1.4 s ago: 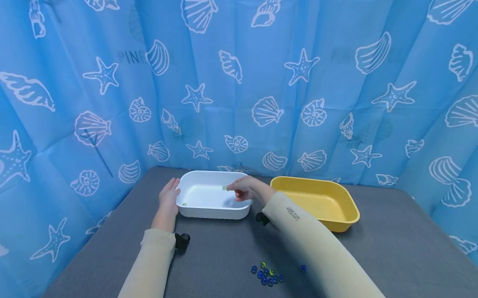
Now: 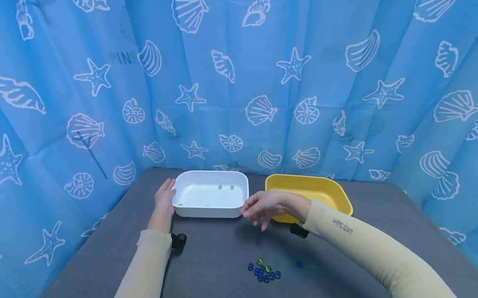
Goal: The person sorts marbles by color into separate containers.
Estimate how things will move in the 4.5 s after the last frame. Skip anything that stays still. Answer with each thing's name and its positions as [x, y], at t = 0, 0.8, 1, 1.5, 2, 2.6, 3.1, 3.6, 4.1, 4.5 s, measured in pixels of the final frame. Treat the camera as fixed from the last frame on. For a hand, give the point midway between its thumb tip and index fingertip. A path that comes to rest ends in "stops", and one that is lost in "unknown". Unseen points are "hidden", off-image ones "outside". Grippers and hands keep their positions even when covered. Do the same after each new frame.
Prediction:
green glass marble: [260, 262] [260, 262] [260, 262] [259, 262] [258, 252] [247, 212] [234, 191] [226, 184] [221, 183] [219, 184]
right hand: [246, 216] [264, 255] [265, 259] [265, 260] [263, 250] [251, 212] [239, 193] [232, 185] [226, 184] [225, 185]

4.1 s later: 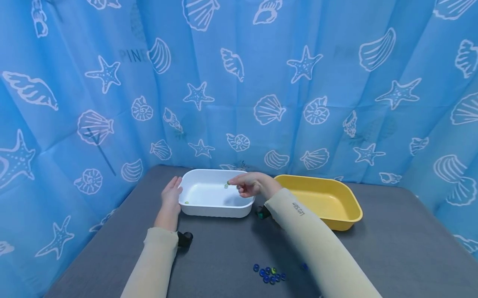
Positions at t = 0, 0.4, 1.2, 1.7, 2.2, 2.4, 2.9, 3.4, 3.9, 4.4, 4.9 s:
green glass marble: [229, 183] [227, 184] [217, 205] [217, 205] [217, 205] [217, 205] hidden hidden hidden hidden hidden
right hand: [233, 183] [232, 185] [234, 186] [244, 193] [255, 212] [260, 220] [275, 247] [280, 263] [279, 266] stops

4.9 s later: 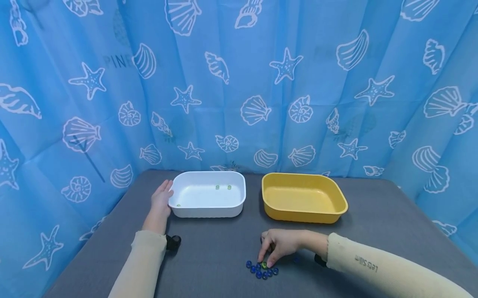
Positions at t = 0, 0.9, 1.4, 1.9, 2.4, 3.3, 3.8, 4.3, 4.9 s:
green glass marble: [264, 265] [248, 214] [237, 185] [229, 178] [226, 174] [210, 194] stops
right hand: [269, 262] [252, 215] [240, 184] [235, 178] [231, 174] [230, 174] [245, 175] [276, 178] [315, 174]

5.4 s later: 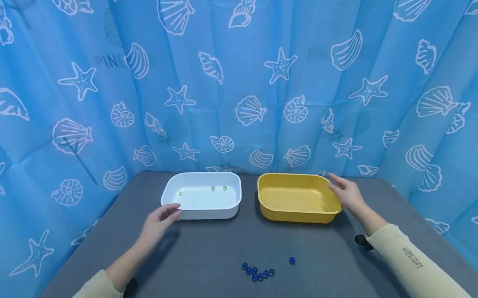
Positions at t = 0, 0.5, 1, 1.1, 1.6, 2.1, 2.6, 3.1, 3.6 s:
blue glass marble: [244, 266] [244, 266] [244, 266] [244, 266] [244, 266] [245, 266] [250, 237] [262, 203] [274, 189]
left hand: [184, 209] [208, 228] [229, 253] [233, 256] [251, 266] [253, 268] [258, 239] [270, 205] [282, 191]

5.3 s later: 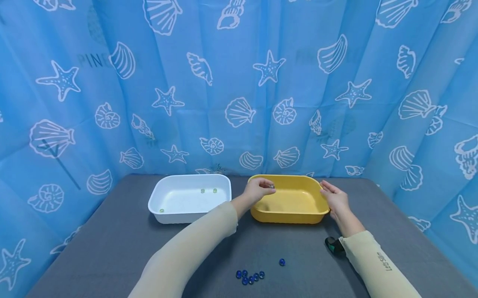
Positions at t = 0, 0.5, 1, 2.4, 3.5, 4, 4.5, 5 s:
blue glass marble: [272, 187] [268, 206] hidden hidden hidden hidden hidden hidden
blue glass marble: [239, 274] [239, 274] [239, 274] [239, 274] [243, 229] [250, 213] [258, 201] [268, 189]
left hand: [279, 188] [277, 190] [264, 215] [246, 275] [250, 231] [257, 215] [265, 203] [275, 191]

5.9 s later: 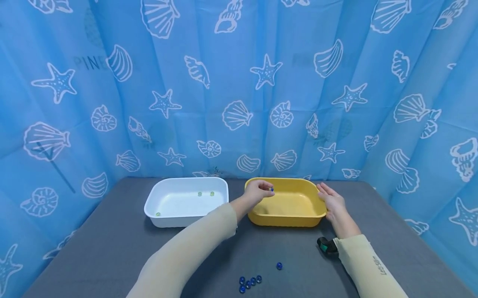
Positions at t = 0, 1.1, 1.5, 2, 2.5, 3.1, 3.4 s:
left hand: [279, 190] [277, 209] [280, 242] [281, 259] [286, 266] stops

